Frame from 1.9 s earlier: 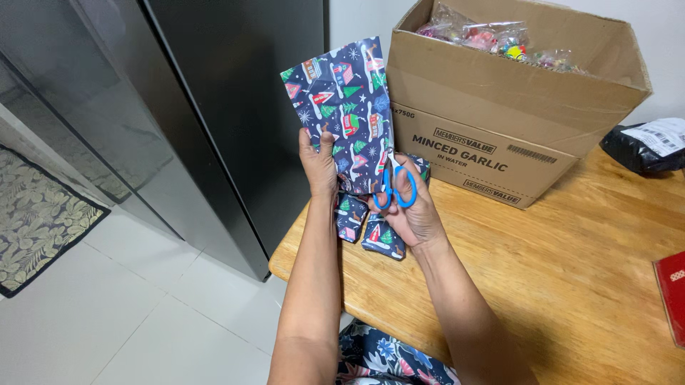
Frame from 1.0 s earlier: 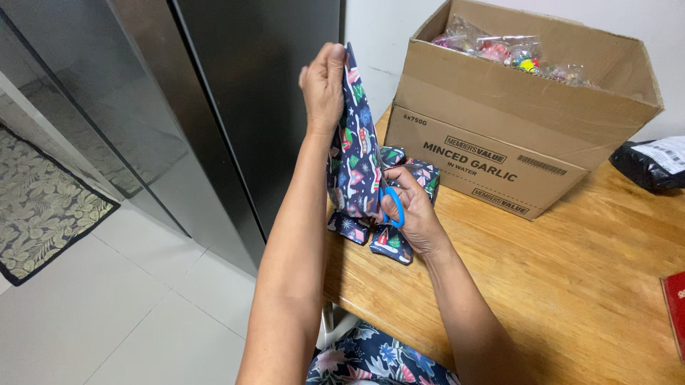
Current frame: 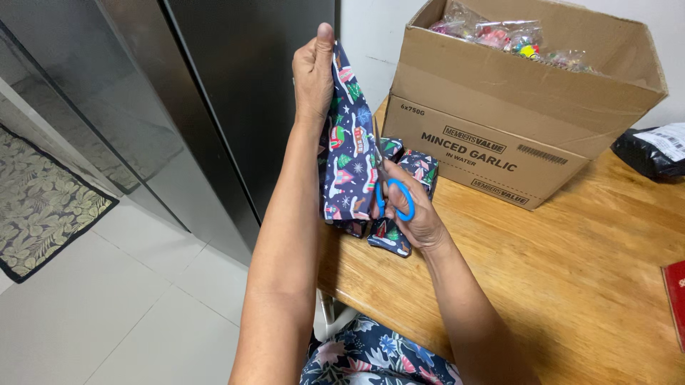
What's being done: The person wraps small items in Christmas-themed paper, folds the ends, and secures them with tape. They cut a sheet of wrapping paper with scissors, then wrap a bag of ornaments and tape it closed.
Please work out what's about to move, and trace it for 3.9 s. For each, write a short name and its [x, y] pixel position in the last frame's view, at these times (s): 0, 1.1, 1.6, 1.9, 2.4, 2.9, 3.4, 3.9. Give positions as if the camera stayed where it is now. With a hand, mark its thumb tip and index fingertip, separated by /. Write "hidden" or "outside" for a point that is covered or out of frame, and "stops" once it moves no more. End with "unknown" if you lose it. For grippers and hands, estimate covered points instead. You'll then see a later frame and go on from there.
blue-handled scissors: [387, 184] [389, 184] [381, 186] [377, 187] [384, 182] [399, 174] [408, 170] [420, 161]
Christmas wrapping paper sheet: [350, 139] [350, 141] [349, 143] [347, 144] [355, 157] [363, 167] [370, 168] [369, 180]
left hand: [323, 32]/[341, 64] [305, 41]/[319, 78] [322, 45]/[342, 73] [326, 47]/[347, 74] [353, 57]/[360, 90] [381, 70]/[384, 102] [398, 77]/[396, 106] [406, 87]/[403, 113]
right hand: [395, 189]/[369, 163] [393, 181]/[366, 153] [379, 189]/[362, 178] [377, 188]/[361, 178] [385, 185]/[367, 170] [398, 176]/[381, 167] [409, 170]/[391, 163] [426, 160]/[400, 157]

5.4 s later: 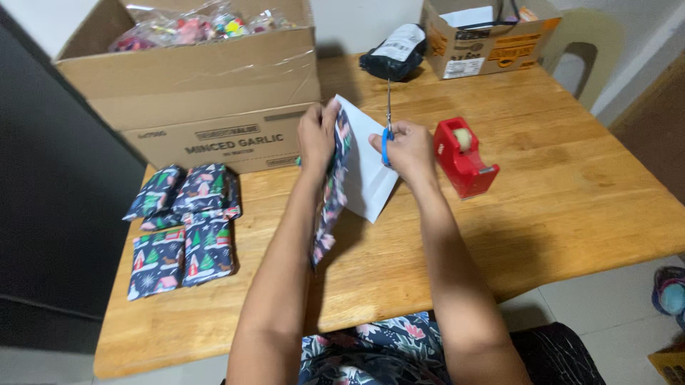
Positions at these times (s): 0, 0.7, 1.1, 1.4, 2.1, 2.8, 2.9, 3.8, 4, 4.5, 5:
Christmas wrapping paper sheet: [333, 187] [348, 212] [347, 214] [340, 214] stops
wrapping paper offcut with white back: [368, 163] [366, 131] [376, 140] stops
clear ornament bag with blue bauble: hidden hidden hidden hidden hidden hidden hidden outside outside [263, 37] [311, 121]
clear ornament bag with candy canes: hidden hidden hidden hidden hidden hidden hidden [168, 37] [171, 33] [176, 47] [242, 139]
left hand: [335, 101]/[330, 119] [383, 161]/[377, 151] [371, 157]/[369, 140] [352, 142]/[353, 127] [148, 22]/[142, 4] [164, 53]/[161, 39] [168, 57]/[168, 44] [128, 45]/[124, 34] [101, 6]/outside [130, 50]/[119, 47] [202, 139]/[194, 141]
right hand: [371, 139]/[381, 138] [385, 134]/[405, 122] [388, 147]/[390, 143] [371, 123]/[371, 117] [184, 29]/[177, 19] [185, 47]/[191, 45] [196, 42]/[198, 42] outside outside [279, 33]/[284, 7] [322, 117]/[326, 94]

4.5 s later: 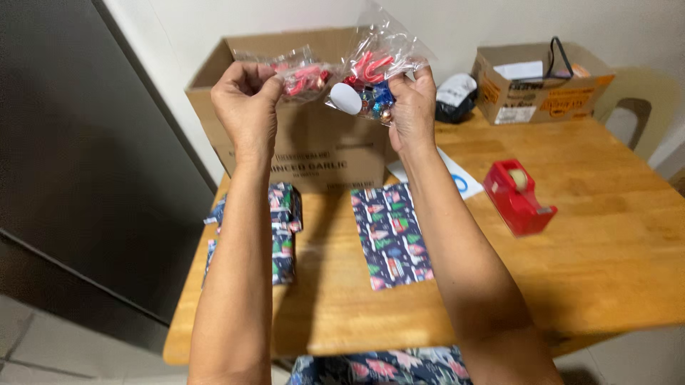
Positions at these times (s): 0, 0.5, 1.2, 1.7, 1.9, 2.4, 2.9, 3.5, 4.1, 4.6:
clear ornament bag with blue bauble: [375, 75] [394, 147] [380, 187] [393, 189] [392, 192] [395, 185] [380, 181] [392, 190] [381, 200] [390, 216]
clear ornament bag with candy canes: [299, 77] [329, 157] [327, 205] [320, 202] stops
left hand: [276, 77]/[271, 74] [306, 151]/[300, 152] [303, 195]/[307, 185] [380, 195]/[377, 188] [377, 196]/[376, 197] [369, 192]/[366, 186] [389, 205]/[377, 182] [382, 203]/[382, 198] [372, 197]/[376, 194] [377, 197]/[383, 200]
right hand: [389, 73]/[397, 54] [405, 145]/[411, 125] [392, 182]/[392, 167] [403, 181]/[400, 172] [416, 176]/[398, 178] [390, 200]/[394, 177] [411, 177]/[398, 174] [398, 194]/[395, 194] [390, 208]/[388, 196] [397, 197]/[397, 198]

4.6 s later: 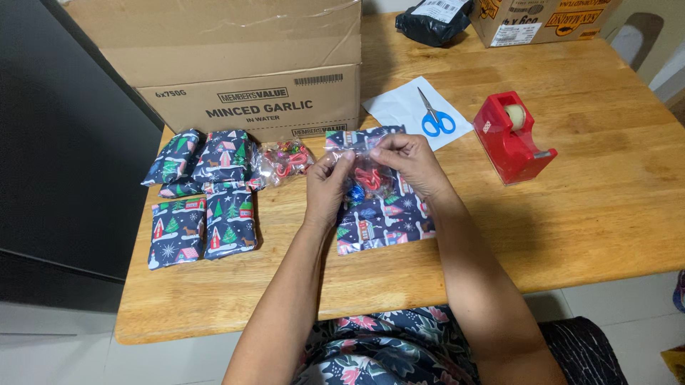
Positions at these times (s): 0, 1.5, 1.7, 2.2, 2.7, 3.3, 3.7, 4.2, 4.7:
Christmas wrapping paper sheet: [380, 197] [380, 197] [380, 197] [380, 197] [380, 197] [379, 186] [360, 158] [370, 180] [387, 195]
clear ornament bag with blue bauble: [366, 176] [363, 185] [362, 185] [367, 186] [380, 170] [428, 130] [427, 150] [383, 181] [387, 186]
left hand: [349, 154]/[357, 157] [340, 154]/[331, 146] [333, 151]/[326, 136] [360, 174]/[353, 159] [377, 180]/[347, 148] [398, 215]/[405, 203] [339, 184]/[322, 167] [343, 189]/[299, 176] [379, 226]/[366, 205]
right hand: [374, 153]/[374, 155] [354, 184]/[347, 143] [354, 186]/[347, 151] [361, 176]/[358, 157] [380, 151]/[379, 142] [446, 114]/[444, 110] [436, 128]/[429, 122] [372, 162]/[375, 160] [375, 169]/[373, 162]

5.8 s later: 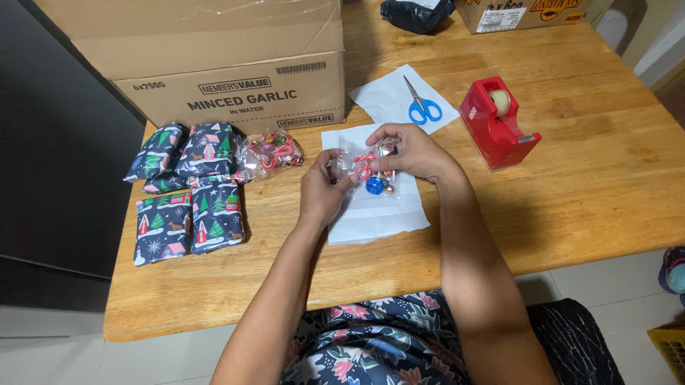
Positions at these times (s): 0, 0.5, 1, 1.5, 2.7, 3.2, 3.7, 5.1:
Christmas wrapping paper sheet: [372, 187] [372, 187] [372, 187] [372, 187] [366, 185] [365, 175] [365, 174] [366, 166]
clear ornament bag with blue bauble: [369, 170] [370, 173] [372, 179] [370, 181] [365, 183] [365, 179] [364, 164] hidden
left hand: [358, 179]/[342, 156] [356, 173]/[345, 155] [353, 180]/[335, 168] [347, 182]/[340, 169] [364, 210]/[350, 173] [361, 214]/[365, 195] [358, 182]/[355, 158] [359, 162]/[346, 157]
right hand: [373, 168]/[369, 147] [378, 158]/[374, 152] [376, 163]/[380, 158] [373, 164]/[380, 161] [369, 169]/[377, 166] [369, 170]/[379, 166] [372, 171]/[377, 164] [379, 163]/[380, 153]

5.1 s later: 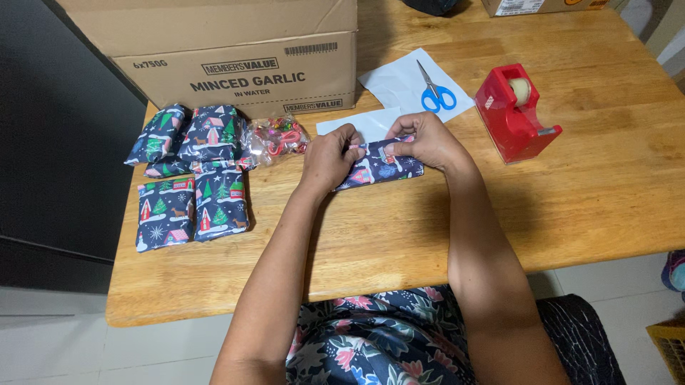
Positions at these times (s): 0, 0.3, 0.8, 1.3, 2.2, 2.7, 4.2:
Christmas wrapping paper sheet: [372, 156] [374, 159] [362, 161] [361, 164] [365, 161] [367, 162] [359, 172]
left hand: [366, 152]/[352, 146] [361, 149]/[356, 143] [355, 148]/[356, 139] [355, 150]/[362, 140] [354, 138]/[352, 111] [362, 126]/[365, 118] [359, 166]/[356, 168]
right hand: [386, 154]/[387, 143] [387, 156]/[379, 141] [377, 159]/[364, 157] [368, 204]/[359, 159] [364, 200]/[359, 161] [364, 200]/[359, 161] [364, 193]/[367, 155]

